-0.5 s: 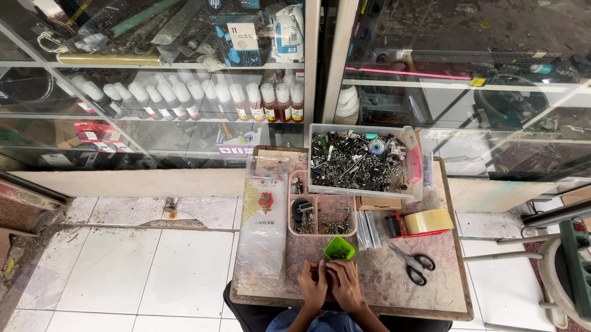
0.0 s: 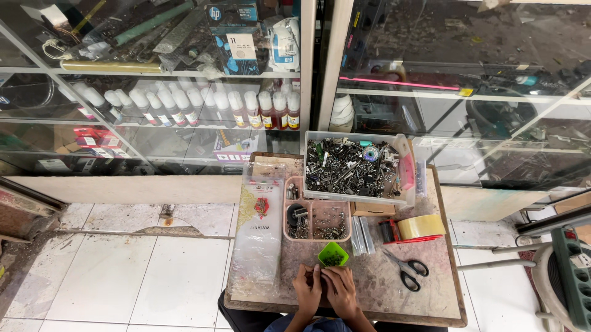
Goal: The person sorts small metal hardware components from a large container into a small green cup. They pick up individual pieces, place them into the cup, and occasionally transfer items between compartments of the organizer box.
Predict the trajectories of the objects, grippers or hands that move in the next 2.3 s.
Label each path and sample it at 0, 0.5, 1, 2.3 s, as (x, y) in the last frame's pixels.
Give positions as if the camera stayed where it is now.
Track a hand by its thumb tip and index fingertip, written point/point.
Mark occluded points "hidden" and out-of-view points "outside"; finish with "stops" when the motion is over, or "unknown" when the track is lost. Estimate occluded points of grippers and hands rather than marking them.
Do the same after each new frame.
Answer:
right hand: (326, 275)/(323, 270) (323, 277)/(320, 274) (324, 278)/(321, 278) (352, 258)/(351, 257)

